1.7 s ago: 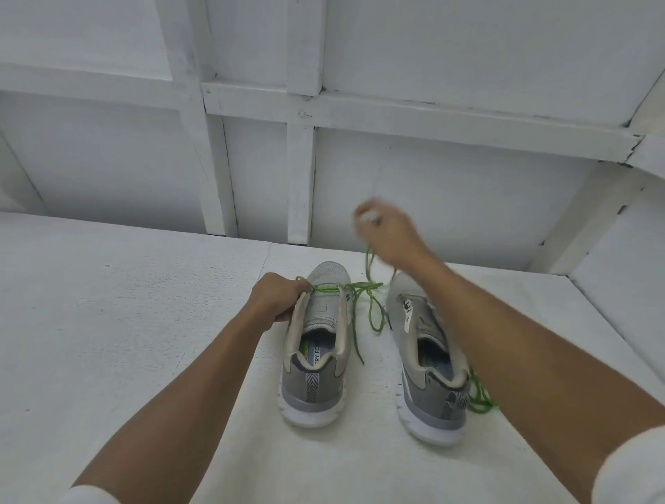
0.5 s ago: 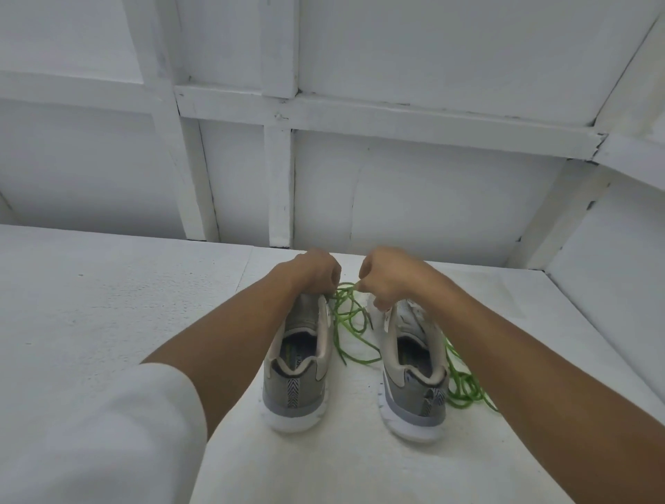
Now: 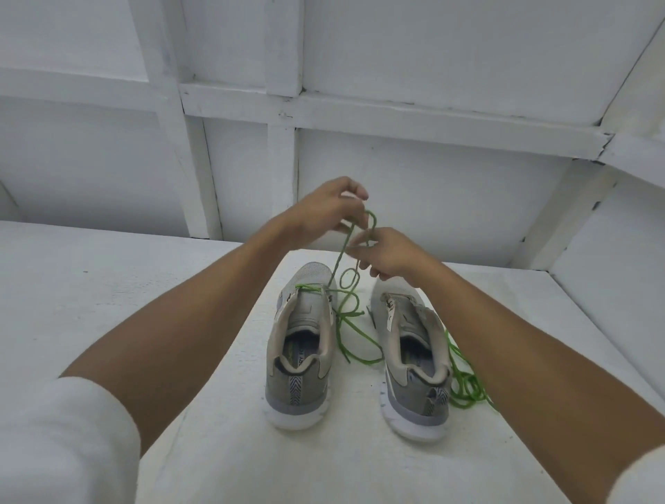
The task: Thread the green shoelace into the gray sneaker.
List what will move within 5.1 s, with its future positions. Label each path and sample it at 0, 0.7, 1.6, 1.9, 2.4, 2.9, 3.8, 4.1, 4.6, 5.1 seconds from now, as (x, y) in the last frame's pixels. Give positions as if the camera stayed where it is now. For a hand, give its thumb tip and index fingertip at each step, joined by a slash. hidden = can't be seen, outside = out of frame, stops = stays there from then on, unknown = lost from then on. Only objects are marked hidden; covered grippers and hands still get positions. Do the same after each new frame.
green shoelace: (348, 286) (348, 286) (348, 291) (345, 296) (350, 304) (347, 316) (301, 288) (299, 289) (344, 353) (310, 288)
left hand: (359, 213)/(365, 201) (370, 239)/(378, 241) (220, 250)/(239, 253) (268, 225)/(269, 230) (325, 213)/(313, 214) (307, 283)/(289, 296) (287, 294)/(290, 295) (288, 294)/(290, 294) (290, 283)/(291, 292) (248, 245)/(260, 239)
right hand: (349, 248)/(352, 247) (344, 154)/(360, 181) (384, 198)/(399, 221) (348, 289)/(337, 273) (327, 234)/(326, 233) (318, 268)/(316, 274) (307, 295)/(305, 295) (307, 295)/(305, 296) (297, 289)/(297, 289) (316, 314)/(332, 320)

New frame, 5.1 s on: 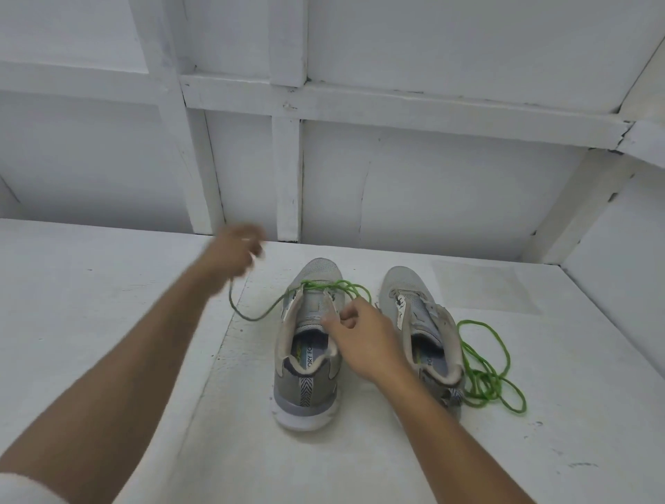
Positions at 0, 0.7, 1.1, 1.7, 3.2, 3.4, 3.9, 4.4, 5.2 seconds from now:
green shoelace: (317, 285) (325, 286) (317, 283) (310, 283) (315, 285) (317, 286) (333, 288) (333, 291) (240, 289)
left hand: (253, 242)/(265, 235) (295, 282)/(292, 288) (286, 271)/(288, 253) (245, 240)/(245, 253) (291, 281)/(293, 286) (300, 274)/(303, 278) (324, 289)/(327, 287) (324, 292)/(330, 291) (337, 297)/(332, 289)
right hand: (325, 312)/(340, 318) (324, 313)/(339, 320) (324, 313)/(338, 320) (327, 313)/(339, 318) (332, 294)/(333, 297) (342, 300)/(337, 300) (346, 310)/(336, 302) (347, 310)/(336, 302) (342, 295)/(335, 295)

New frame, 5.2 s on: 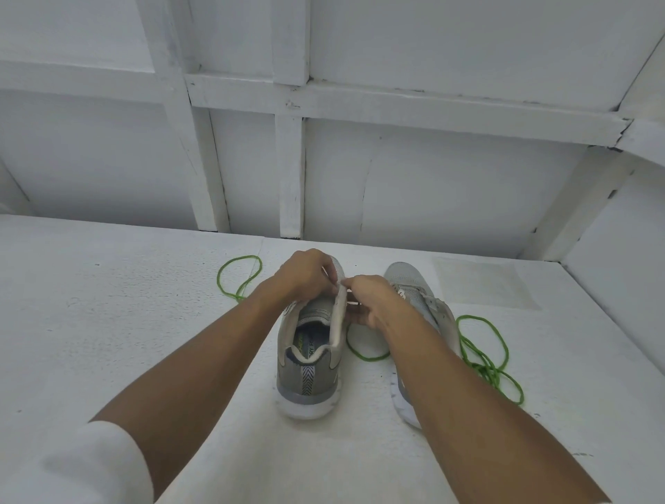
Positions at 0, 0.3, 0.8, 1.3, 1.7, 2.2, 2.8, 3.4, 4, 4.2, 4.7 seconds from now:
green shoelace: (244, 283) (326, 280) (342, 284) (342, 280) (345, 287) (348, 280) (362, 305) (357, 293) (351, 288) (358, 288) (357, 287)
left hand: (338, 291)/(334, 284) (313, 280)/(302, 279) (290, 283)/(294, 303) (287, 284)/(290, 307) (286, 284)/(290, 303) (291, 284)/(295, 298) (336, 276)/(332, 283) (375, 206)/(377, 213) (352, 243)/(343, 251) (361, 225)/(362, 212) (294, 212)/(295, 223)
right hand: (344, 289)/(336, 289) (349, 274)/(346, 276) (357, 231)/(351, 233) (409, 173)/(412, 176) (353, 257)/(353, 266) (394, 221)/(398, 224) (369, 262)/(363, 273) (364, 231)/(377, 229) (377, 225)/(379, 228) (363, 196)/(365, 198) (423, 182)/(425, 182)

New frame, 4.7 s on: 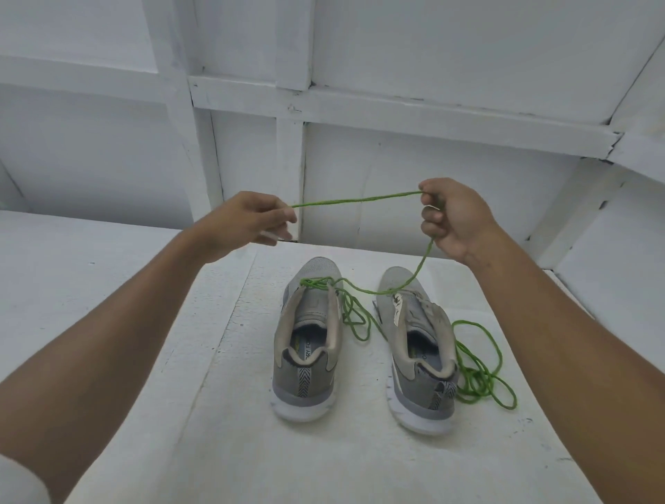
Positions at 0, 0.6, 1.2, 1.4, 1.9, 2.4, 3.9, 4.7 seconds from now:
green shoelace: (355, 290) (349, 300) (352, 302) (352, 304) (353, 318) (355, 335) (314, 285) (314, 283)
left hand: (294, 214)/(295, 226) (260, 200)/(242, 213) (328, 230)/(308, 239) (317, 254)/(302, 261) (301, 281)/(290, 297) (287, 292)/(294, 297) (240, 244)/(249, 235) (276, 276)/(276, 286)
right hand: (422, 189)/(424, 188) (376, 253)/(371, 261) (333, 233)/(335, 239) (348, 235)/(344, 236) (321, 272)/(319, 281) (311, 283)/(307, 288) (323, 319)/(339, 325) (325, 319)/(341, 326)

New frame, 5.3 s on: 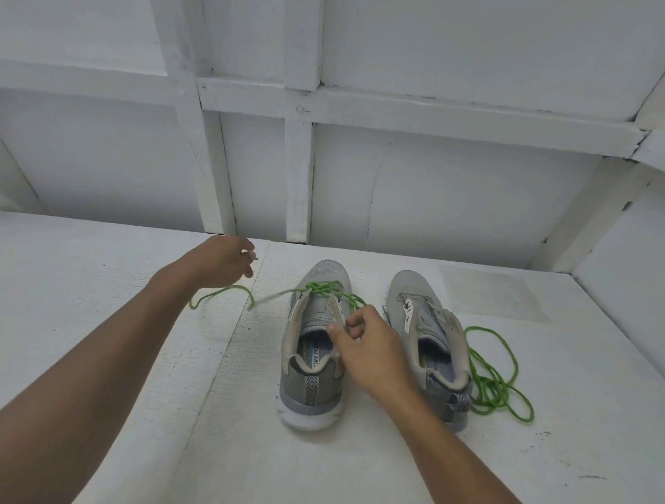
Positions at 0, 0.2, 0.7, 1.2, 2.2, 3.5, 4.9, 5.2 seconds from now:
green shoelace: (314, 288) (307, 289) (332, 289) (336, 288) (239, 299) (351, 293) (356, 295) (367, 306)
left hand: (250, 250)/(256, 250) (283, 256)/(288, 262) (329, 278)/(334, 283) (332, 286)/(333, 288) (340, 293)/(343, 294) (301, 297)/(299, 300) (313, 289)/(314, 279) (351, 281)/(365, 278)
right hand: (332, 319)/(348, 326) (325, 290)/(343, 302) (341, 295)/(340, 302) (353, 312)/(344, 307) (354, 314)/(345, 309) (457, 176)/(463, 160) (452, 205)/(453, 207) (414, 234)/(408, 233)

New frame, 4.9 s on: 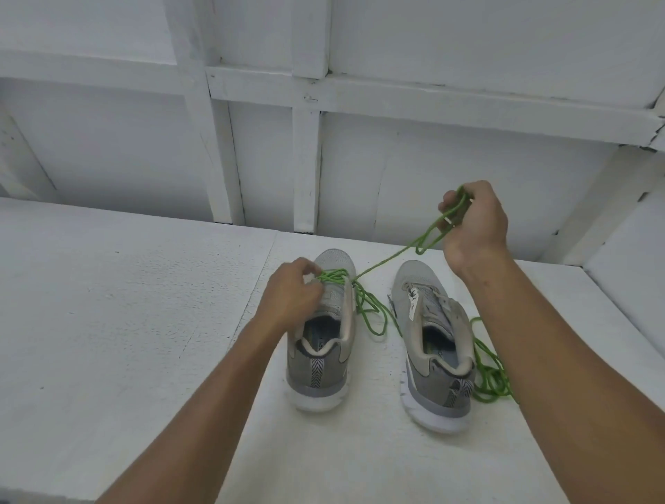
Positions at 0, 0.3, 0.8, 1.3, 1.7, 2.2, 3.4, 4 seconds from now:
green shoelace: (362, 283) (372, 292) (366, 292) (357, 280) (381, 309) (383, 309) (363, 369) (363, 375)
left hand: (319, 276)/(320, 267) (357, 269)/(371, 267) (365, 225)/(370, 211) (398, 223)/(416, 210) (397, 378)/(406, 373) (332, 279)/(337, 275) (287, 281)/(309, 287) (285, 282)/(306, 290)
right hand: (460, 193)/(460, 194) (420, 222)/(414, 220) (398, 246)/(394, 233) (398, 229)/(396, 237) (427, 173)/(423, 174) (407, 164)/(395, 160) (320, 275)/(315, 278) (316, 276)/(312, 279)

